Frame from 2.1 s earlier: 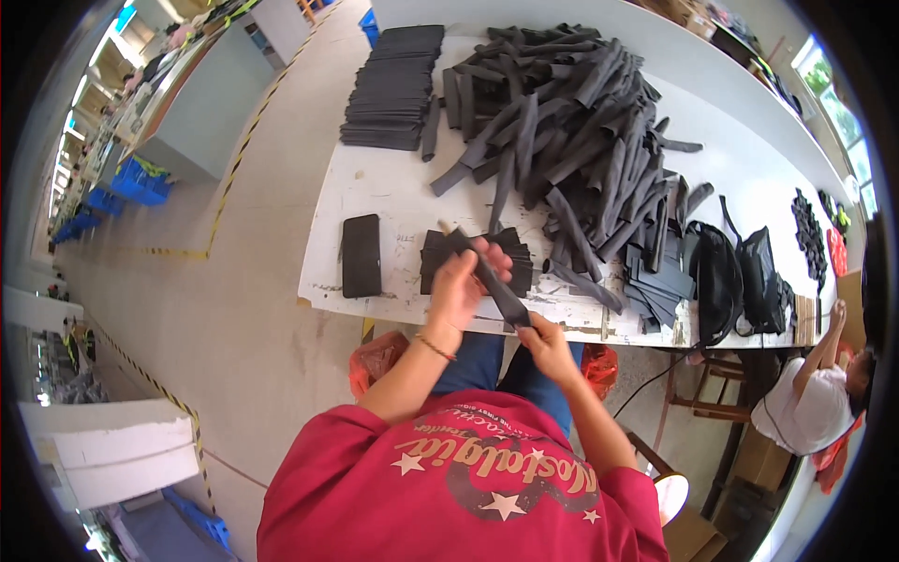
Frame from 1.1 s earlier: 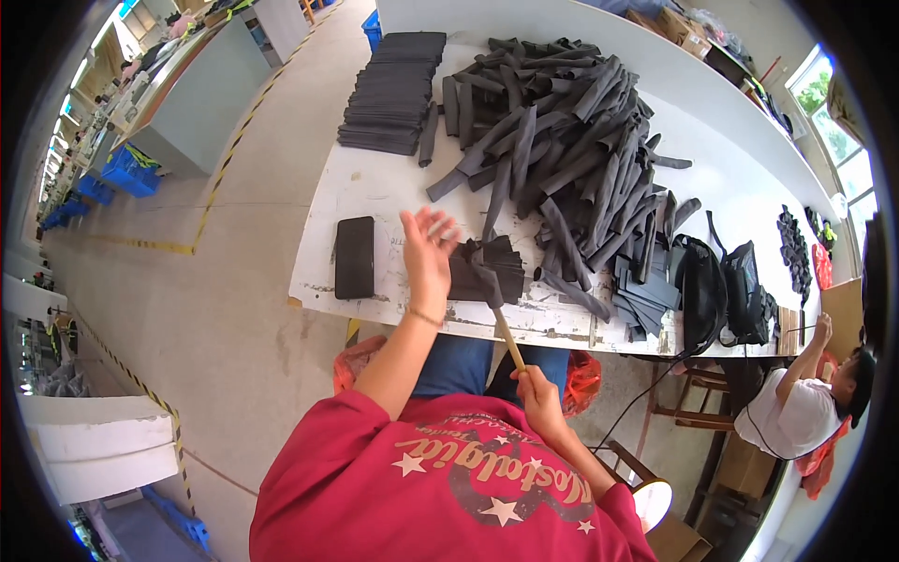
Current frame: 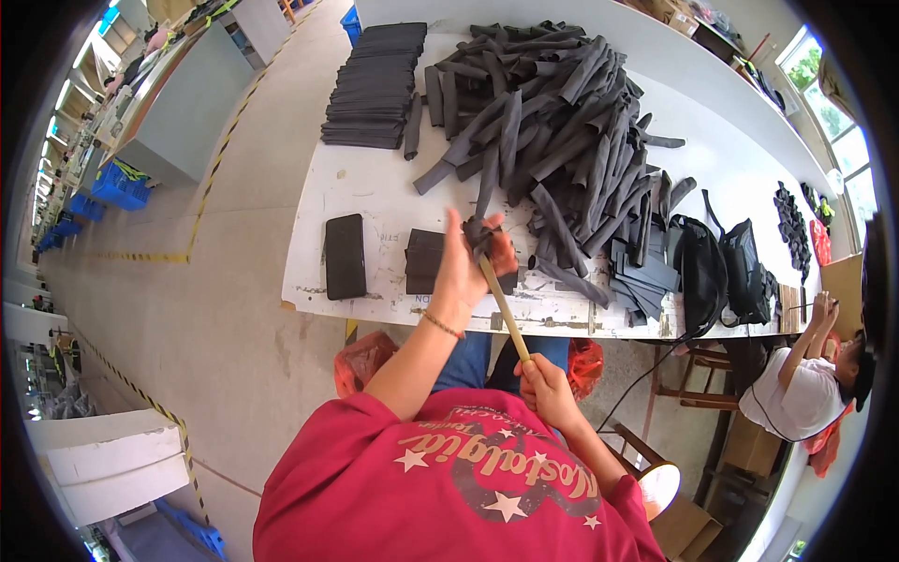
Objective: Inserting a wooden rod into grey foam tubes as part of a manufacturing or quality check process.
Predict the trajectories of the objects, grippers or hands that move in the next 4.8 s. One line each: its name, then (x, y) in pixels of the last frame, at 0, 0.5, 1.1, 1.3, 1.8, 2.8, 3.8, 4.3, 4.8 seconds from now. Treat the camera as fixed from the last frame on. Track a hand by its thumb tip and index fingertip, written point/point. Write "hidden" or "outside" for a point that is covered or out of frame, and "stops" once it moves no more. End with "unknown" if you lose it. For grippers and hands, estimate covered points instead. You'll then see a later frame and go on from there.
wooden rod: (503, 306) (516, 326) (484, 403) (543, 286) (586, 191) (566, 137) (489, 271) (479, 279) (486, 308)
grey foam tube: (478, 236) (416, 226) (438, 262) (468, 260) (514, 298) (491, 114) stops
grey foam tube: hidden hidden hidden hidden hidden (474, 259) (491, 274) (466, 258) (467, 268)
left hand: (452, 204)/(497, 216) (388, 187)/(413, 185) (386, 191)/(399, 206) (411, 194)/(423, 210) (493, 236)/(509, 235) (495, 278)/(492, 271) (459, 241)/(444, 217) (455, 240)/(466, 240) (455, 223)/(467, 234)
right hand: (527, 365)/(520, 375) (538, 388)/(531, 397) (532, 434)/(533, 434) (525, 364)/(541, 337) (555, 273)/(546, 284) (579, 207)/(576, 197) (527, 324)/(518, 306) (498, 320)/(497, 317) (502, 351)/(501, 352)

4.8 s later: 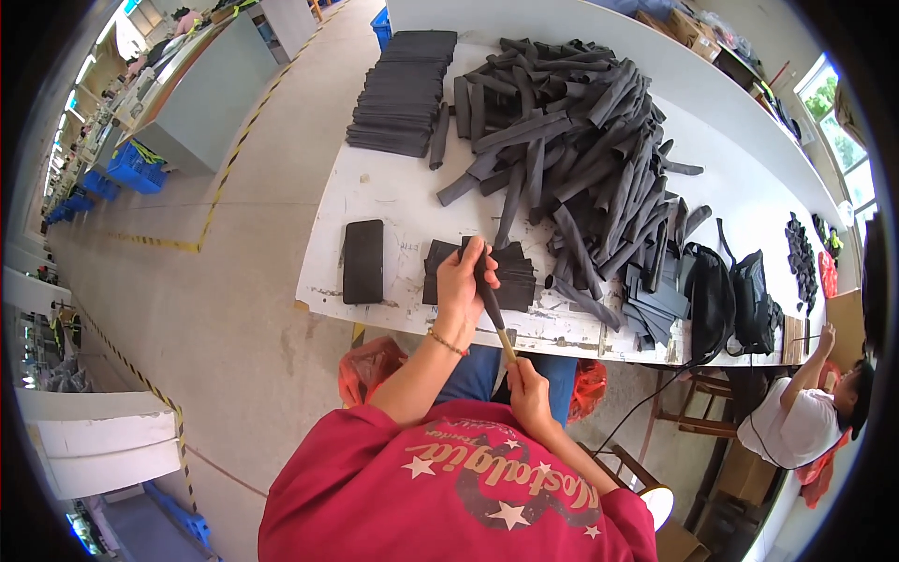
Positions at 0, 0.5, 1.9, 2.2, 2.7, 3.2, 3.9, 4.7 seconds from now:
wooden rod: (499, 323) (511, 333) (570, 110) (538, 111) (558, 112) (571, 326) (479, 295) (504, 330)
grey foam tube: (483, 282) (498, 283) (523, 236) (510, 229) (512, 145) stops
grey foam tube: hidden hidden hidden hidden (483, 277) (495, 287) (478, 295) (493, 298)
left hand: (476, 238)/(486, 250) (495, 255)/(516, 264) (445, 242)/(465, 236) (503, 265)/(506, 284) (510, 315)/(505, 302) (495, 303)/(492, 292) (481, 265)/(494, 259) (485, 252)/(505, 252)
right hand: (512, 367)/(511, 368) (524, 373)/(520, 377) (546, 184)/(540, 197) (515, 182)/(519, 198) (565, 170)/(568, 166) (622, 356)/(621, 344) (511, 343)/(507, 330) (517, 365)/(509, 368)

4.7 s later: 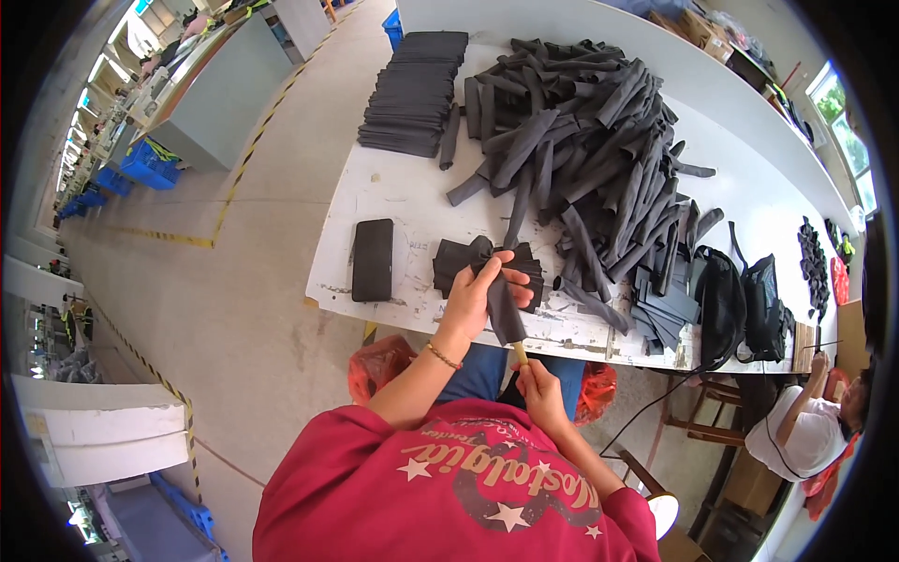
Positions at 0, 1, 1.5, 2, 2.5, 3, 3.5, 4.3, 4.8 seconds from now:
wooden rod: (511, 330) (518, 324) (488, 259) (610, 181) (612, 130) (588, 182) (653, 92) (575, 321) (488, 278)
grey foam tube: (500, 298) (475, 261) (498, 275) (555, 270) (554, 274) (531, 290) (627, 173) hidden hidden
grey foam tube: hidden hidden hidden hidden hidden hidden (494, 268) (510, 283) (495, 288)
left hand: (493, 252)/(513, 252) (444, 204)/(463, 214) (455, 226)/(471, 237) (557, 290)/(556, 303) (524, 232)/(525, 229) (535, 227)/(542, 234) (530, 295)/(528, 279) (528, 297)/(528, 288) (483, 259)/(493, 261)
right hand: (524, 366)/(515, 369) (539, 367)/(549, 359) (510, 310)/(515, 299) (574, 251)/(572, 256) (594, 210)/(587, 233) (551, 256)/(553, 255) (649, 136)/(651, 133) (605, 344)/(606, 328) (521, 329)/(516, 328)

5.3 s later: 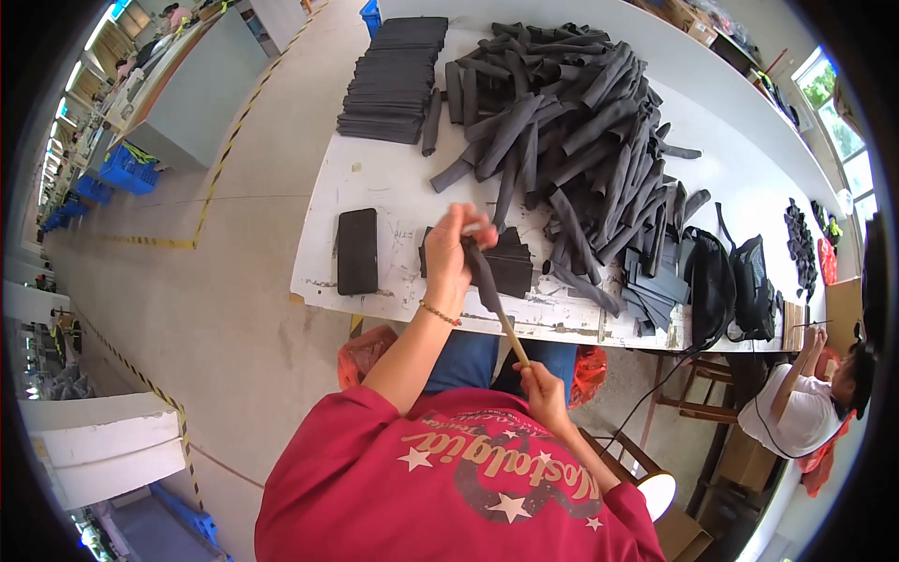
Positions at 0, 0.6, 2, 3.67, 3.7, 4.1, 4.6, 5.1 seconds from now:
wooden rod: (503, 320) (547, 345) (599, 165) (576, 307) (577, 308) (498, 281) (497, 306) (505, 327)
grey foam tube: (480, 273) (483, 271) (542, 273) (573, 117) stops
grey foam tube: hidden hidden hidden (501, 265) (503, 267) (498, 281) (488, 280) (470, 263)
left hand: (467, 212)/(480, 219) (430, 204)/(443, 219) (540, 226)/(551, 234) (507, 278)/(507, 274) (510, 276)/(509, 273) (480, 256)/(474, 234) (482, 247)/(494, 252) (446, 213)/(474, 218)
right hand: (524, 371)/(515, 369) (557, 393)/(572, 406) (564, 251)/(564, 257) (613, 341)/(614, 325) (610, 339)/(612, 322) (532, 332)/(523, 328) (507, 346)/(501, 344) (530, 378)/(522, 384)

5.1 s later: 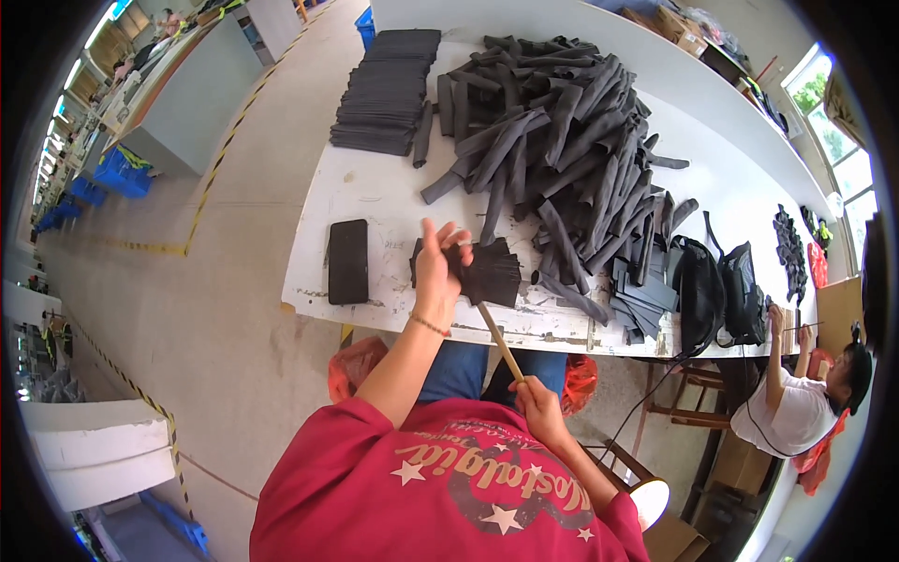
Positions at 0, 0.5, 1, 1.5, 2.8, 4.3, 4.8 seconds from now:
wooden rod: (496, 334) (518, 389) (589, 214) (610, 213) (564, 315) (529, 351) (534, 231)
grey foam tube: (462, 271) (466, 295) (524, 274) (526, 282) (598, 140) stops
grey foam tube: hidden hidden hidden hidden (488, 277) (485, 275) (511, 294)
left hand: (440, 221)/(467, 227) (426, 208)/(440, 216) (463, 232)/(478, 241) (469, 208)/(477, 216) (492, 284)/(492, 278) (463, 221)/(471, 227) (506, 237)/(499, 229)
right hand: (521, 385)/(514, 391) (551, 433)/(552, 443) (544, 280)/(553, 270) (571, 274)/(567, 283) (607, 342)/(606, 331) (552, 395)/(562, 391) (533, 290)/(534, 289)

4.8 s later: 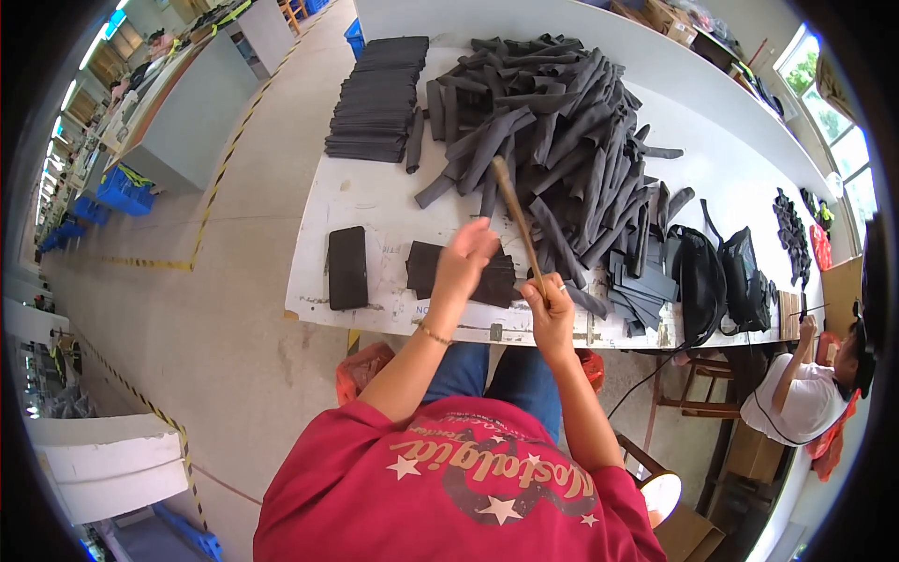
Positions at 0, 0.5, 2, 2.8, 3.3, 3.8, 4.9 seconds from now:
wooden rod: (521, 225) (577, 97) (564, 257) (489, 274) (476, 315) (511, 316) (523, 208)
grey foam tube: (503, 289) (548, 230) (568, 116) stops
grey foam tube: hidden hidden (471, 275) (493, 279) (460, 283) (490, 270) (501, 284)
left hand: (494, 233)/(488, 225) (536, 262)/(533, 285) (481, 283)/(477, 280) (525, 291)/(528, 279) (445, 241)/(458, 251) (474, 233)/(487, 250) (485, 237)/(497, 245)
right hand: (524, 283)/(526, 283) (574, 182)/(571, 190) (616, 297)/(614, 288) (534, 317)/(523, 300) (494, 351)/(489, 352) (514, 353)/(509, 366) (521, 283)/(527, 286)

